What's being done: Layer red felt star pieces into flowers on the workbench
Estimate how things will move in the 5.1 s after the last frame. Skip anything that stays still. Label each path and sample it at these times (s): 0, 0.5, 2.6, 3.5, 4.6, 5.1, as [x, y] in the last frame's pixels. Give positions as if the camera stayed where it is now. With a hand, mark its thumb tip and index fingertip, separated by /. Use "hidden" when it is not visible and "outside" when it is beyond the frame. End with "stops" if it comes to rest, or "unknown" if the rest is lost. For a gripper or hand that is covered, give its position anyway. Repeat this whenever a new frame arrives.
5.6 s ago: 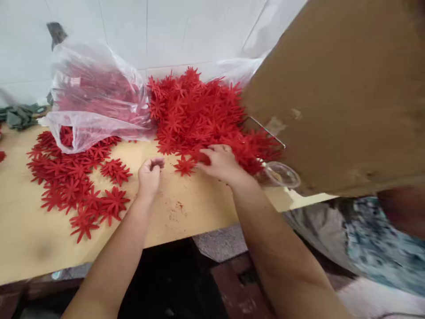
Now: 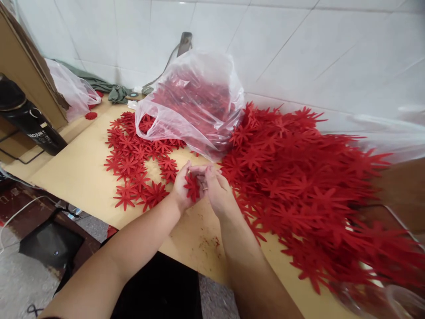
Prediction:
red felt star stack: [193, 186] [188, 185] hidden [209, 191] [208, 192] [208, 185]
left hand: [191, 163]/[213, 167] [183, 164]/[207, 167] [216, 181]/[236, 181] [213, 175]/[226, 173] unknown
right hand: [205, 167]/[190, 173] [177, 182]/[179, 176] [216, 165]/[201, 168] [195, 186]/[213, 170] [237, 178]/[212, 173] [218, 176]/[208, 168]

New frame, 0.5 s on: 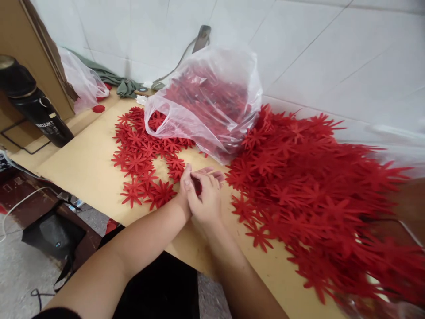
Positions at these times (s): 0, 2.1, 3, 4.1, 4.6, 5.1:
red felt star stack: [197, 185] hidden [219, 193] [217, 194] [218, 186] [214, 193]
left hand: [193, 163]/[217, 169] [227, 183]/[248, 184] [224, 177]/[239, 176] unknown
right hand: [187, 182]/[188, 176] [229, 167]/[211, 168] [205, 187]/[225, 172] [251, 182]/[223, 174] [230, 178]/[219, 169] [213, 186]/[209, 177]

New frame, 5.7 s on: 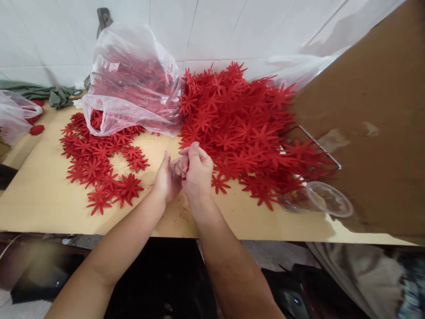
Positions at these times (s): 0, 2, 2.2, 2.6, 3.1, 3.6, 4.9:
red felt star stack: hidden hidden hidden hidden [184, 159] [184, 161] [196, 164]
left hand: [167, 152]/[180, 169] [167, 154]/[182, 144] unknown
right hand: [193, 144]/[181, 156] [163, 164]/[162, 146] [184, 147]/[177, 137] [170, 148]/[173, 145] [319, 177]/[321, 179] [286, 191]/[307, 203] [197, 165]/[197, 164]

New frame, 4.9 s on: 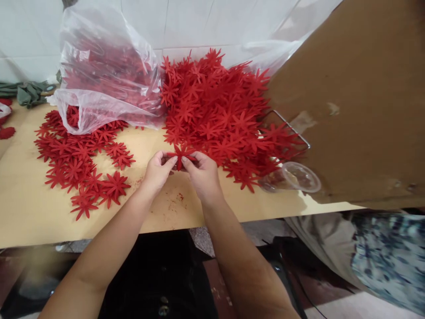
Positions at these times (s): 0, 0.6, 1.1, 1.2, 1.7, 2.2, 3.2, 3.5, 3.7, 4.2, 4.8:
red felt star stack: [180, 157] [187, 158] [186, 159] [187, 159] [183, 160] [186, 158] [189, 160] [190, 160] [193, 163] [191, 160] [173, 153]
left hand: [176, 158]/[175, 158] [182, 159]/[182, 159] [182, 162]/[182, 161] [182, 161]/[182, 161] [180, 161]/[180, 160] [183, 162]/[182, 161] [183, 163]/[181, 157] [185, 165]/[184, 158] [192, 174]/[191, 159] [192, 164]/[189, 163] [173, 157]/[172, 157]
right hand: [181, 158]/[181, 156] [235, 166]/[239, 154] [264, 183]/[280, 183] [269, 183]/[283, 186] [183, 169]/[183, 159] [188, 159]/[187, 164] [188, 163]/[187, 167] [188, 164]/[189, 169] [194, 159]/[194, 168] [192, 165]/[190, 169] [202, 161]/[202, 166]

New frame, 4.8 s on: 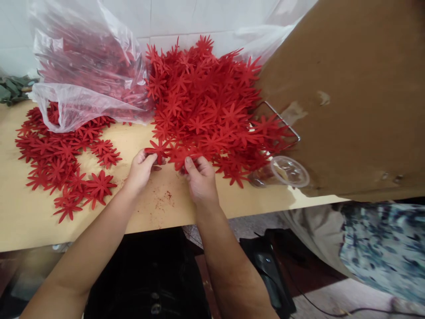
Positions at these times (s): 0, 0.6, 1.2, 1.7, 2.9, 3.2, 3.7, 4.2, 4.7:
red felt star stack: [159, 151] [160, 151] [164, 170] [164, 183] stops
thin bunch of red felt stars: [182, 155] [181, 159] [193, 160] [180, 158] [189, 161] [184, 158] [188, 157] stops
left hand: [158, 155]/[157, 154] [163, 158]/[160, 152] [164, 162]/[162, 170] [172, 159]/[172, 156] [185, 153]/[185, 154] [167, 135]/[167, 137] [182, 146]/[180, 142] [183, 150]/[178, 154] [185, 145]/[179, 156]
right hand: [186, 157]/[187, 163] [182, 159]/[184, 164] [197, 155]/[191, 162] [184, 157]/[182, 169] [192, 153]/[182, 160] [182, 158]/[182, 166] [198, 152]/[191, 165] [189, 153]/[188, 153] [188, 153]/[188, 160]

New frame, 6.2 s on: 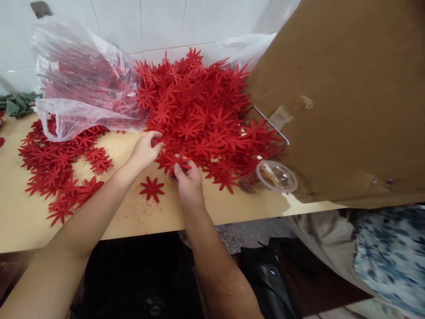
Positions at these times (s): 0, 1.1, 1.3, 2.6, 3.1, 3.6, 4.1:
red felt star stack: [152, 189] [152, 189] [152, 189] [152, 189] [153, 189] [156, 188] [134, 143]
left hand: [162, 146]/[163, 139] [161, 146]/[161, 135] [170, 155]/[172, 158] [169, 127]/[173, 123] [142, 151]/[146, 147] [140, 154]/[146, 151] [130, 146]/[136, 147]
right hand: [174, 162]/[177, 160] [170, 162]/[172, 170] [177, 160]/[175, 174] [184, 160]/[191, 156] [147, 188]/[153, 180] [148, 195]/[156, 181] [132, 150]/[132, 143]

